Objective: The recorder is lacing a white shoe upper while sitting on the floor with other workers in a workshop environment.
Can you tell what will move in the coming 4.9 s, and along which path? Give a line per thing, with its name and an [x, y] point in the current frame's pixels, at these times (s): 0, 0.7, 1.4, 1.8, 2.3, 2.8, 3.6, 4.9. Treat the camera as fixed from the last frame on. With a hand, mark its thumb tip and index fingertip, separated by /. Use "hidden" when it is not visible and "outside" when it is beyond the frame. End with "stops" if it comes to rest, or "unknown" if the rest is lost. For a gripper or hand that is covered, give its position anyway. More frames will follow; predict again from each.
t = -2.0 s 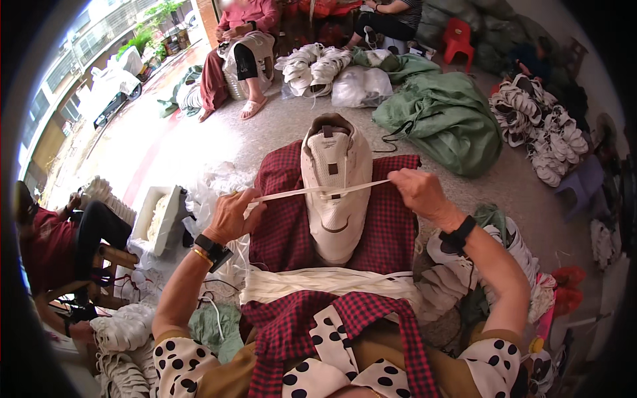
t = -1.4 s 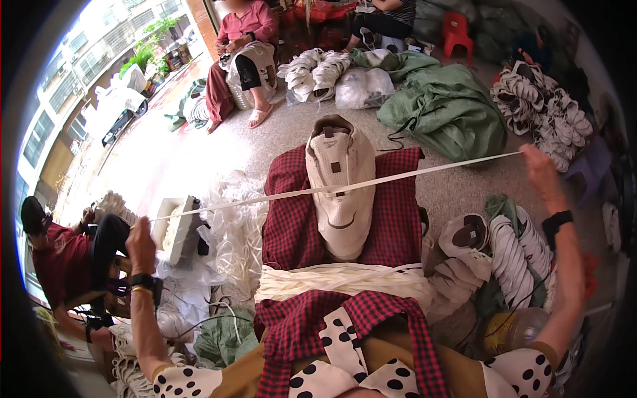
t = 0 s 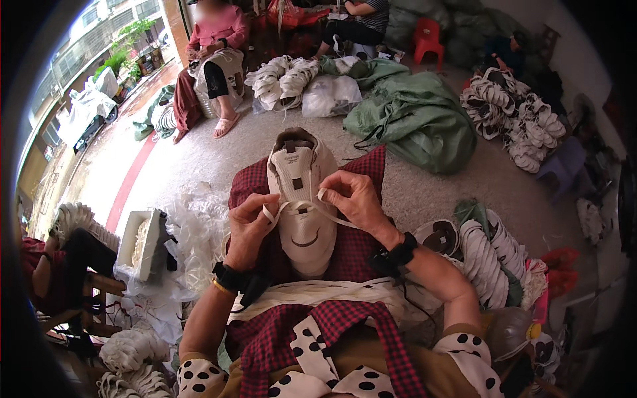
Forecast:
white shoelace: [302, 206] [304, 204] [332, 209] [291, 213] [284, 213] [286, 212] [312, 209] [317, 197]
left hand: [274, 205]/[279, 197] [281, 210]/[282, 203] [289, 197]/[293, 178] [267, 209]/[282, 196] [263, 214]/[271, 201] [269, 210]/[278, 202] [298, 177]/[295, 183] [303, 166]/[303, 169]
right hand: [321, 192]/[321, 190] [333, 190]/[331, 189] [334, 191]/[332, 185] [280, 192]/[281, 172] [279, 194]/[277, 175] [285, 183]/[285, 167] [313, 192]/[298, 166] [314, 142]/[309, 150]

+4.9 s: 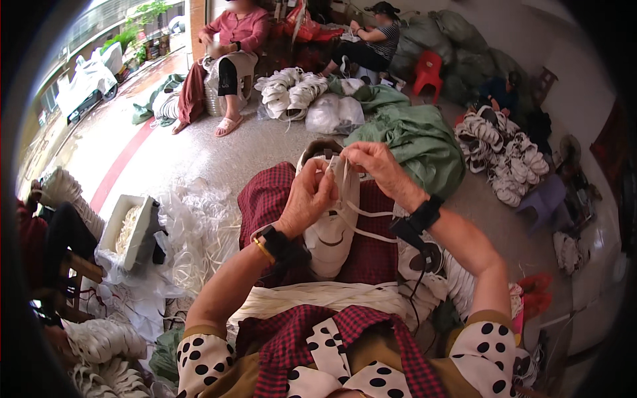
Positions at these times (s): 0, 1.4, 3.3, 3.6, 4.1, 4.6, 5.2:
white shoelace: [341, 202] hidden [337, 192] [328, 198] stops
right hand: [348, 152]/[339, 159] [342, 226]/[339, 184] [327, 163]/[328, 184] [357, 138]/[351, 159] [350, 145]/[342, 167] [350, 145]/[344, 166] [360, 144]/[357, 161]

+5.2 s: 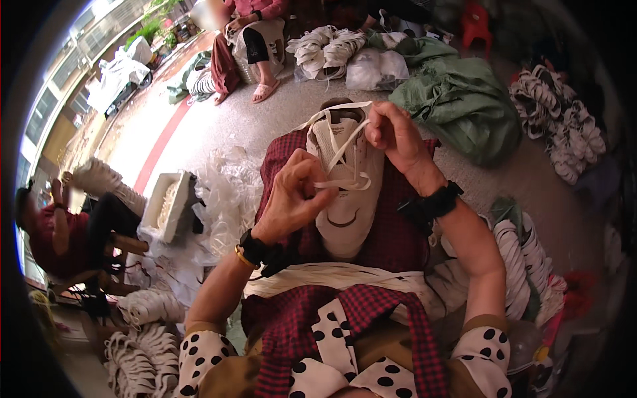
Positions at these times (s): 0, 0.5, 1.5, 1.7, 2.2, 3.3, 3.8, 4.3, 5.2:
left hand: [334, 192]/[315, 189] [339, 188]/[320, 179] [324, 185]/[323, 177] [334, 156]/[341, 139] [257, 160]/[255, 158] [275, 160]/[273, 159] [312, 170]/[315, 159] [323, 151]/[313, 127] [340, 148]/[335, 128]
right hand: [380, 104]/[377, 124] [449, 84]/[443, 95] [380, 170]/[383, 165] [374, 170]/[376, 161] [367, 173]/[370, 160] [370, 164]/[364, 159] [453, 135]/[465, 142] [345, 132]/[359, 117] [355, 142]/[367, 126]

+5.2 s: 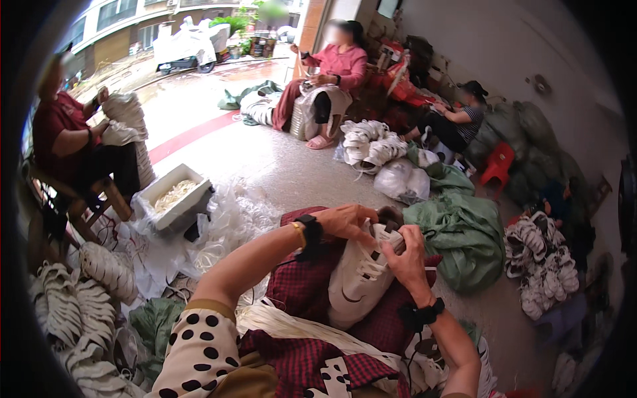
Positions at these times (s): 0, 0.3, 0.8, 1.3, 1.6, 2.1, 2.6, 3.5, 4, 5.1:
white shoelace: [372, 264] [374, 263] [374, 268] [360, 260] [374, 265] [374, 263] [383, 253] [375, 253] [356, 259] [364, 257]
left hand: [375, 245]/[373, 226] [373, 245]/[369, 228] [372, 247]/[374, 227] [363, 242]/[365, 223] [365, 249]/[372, 213] [364, 235]/[369, 195] [361, 257]/[359, 224] [354, 257]/[352, 227] [280, 145]/[273, 127] [286, 183]/[277, 170]
right hand: [385, 244]/[398, 235] [405, 250]/[411, 244] [410, 254]/[412, 262] [412, 248]/[407, 253] [416, 251]/[415, 256] [417, 251]/[414, 258] [424, 248]/[420, 253] [419, 247]/[415, 252] [407, 251]/[406, 255] [414, 253]/[413, 258]

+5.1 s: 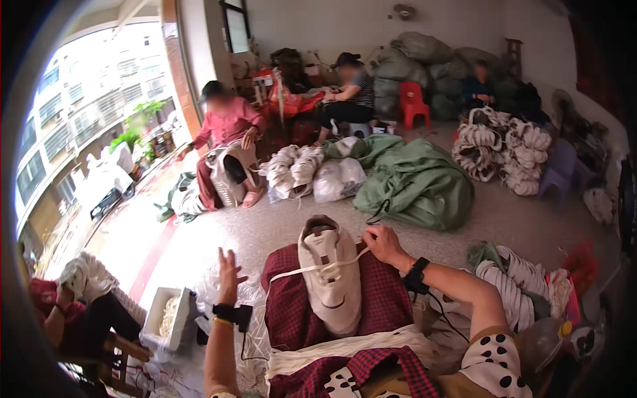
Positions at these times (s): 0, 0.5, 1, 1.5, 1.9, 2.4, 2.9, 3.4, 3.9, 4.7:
white shoelace: [327, 267] [319, 270] [311, 270] [311, 274] [323, 265] [325, 271] stops
left hand: [228, 255]/[219, 248] [260, 271]/[269, 274] [258, 301]/[257, 268] [257, 296]/[249, 269] [286, 273]/[287, 265] [297, 273]/[298, 267] [286, 276]/[291, 267] [280, 268]/[285, 249] [294, 266]/[299, 247] [222, 282]/[226, 277]
right hand: [365, 234]/[368, 238] [357, 235]/[360, 239] [351, 235]/[354, 239] [349, 238]/[352, 242] [355, 239]/[356, 242] [353, 261]/[357, 259] [367, 252]/[362, 250] [366, 235]/[356, 230] [345, 238]/[332, 236] [412, 230]/[407, 227]

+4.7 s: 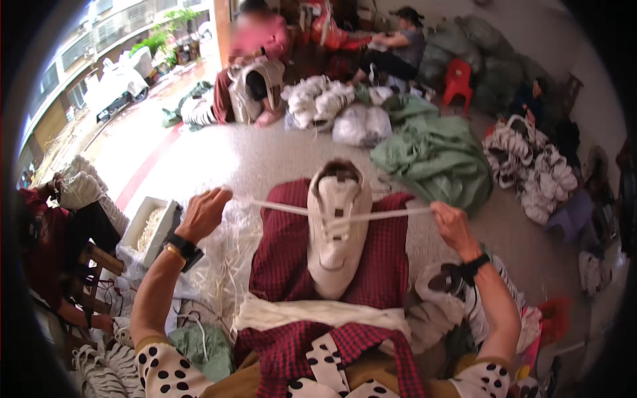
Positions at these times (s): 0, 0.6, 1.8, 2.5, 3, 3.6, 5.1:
white shoelace: [336, 220] [338, 229] [342, 233] [339, 231] [340, 230] [339, 230] [313, 228]
left hand: [222, 201]/[228, 198] [116, 197]/[119, 191] [314, 195]/[322, 192] [310, 229]/[318, 222] [315, 225]/[317, 221] [310, 224]/[313, 217] [306, 213]/[316, 207]
right hand: [438, 213]/[434, 208] [513, 223]/[511, 224] [377, 202]/[376, 203] [366, 215]/[371, 216] [368, 220]/[373, 217] [360, 221]/[365, 218] [315, 210]/[313, 191]

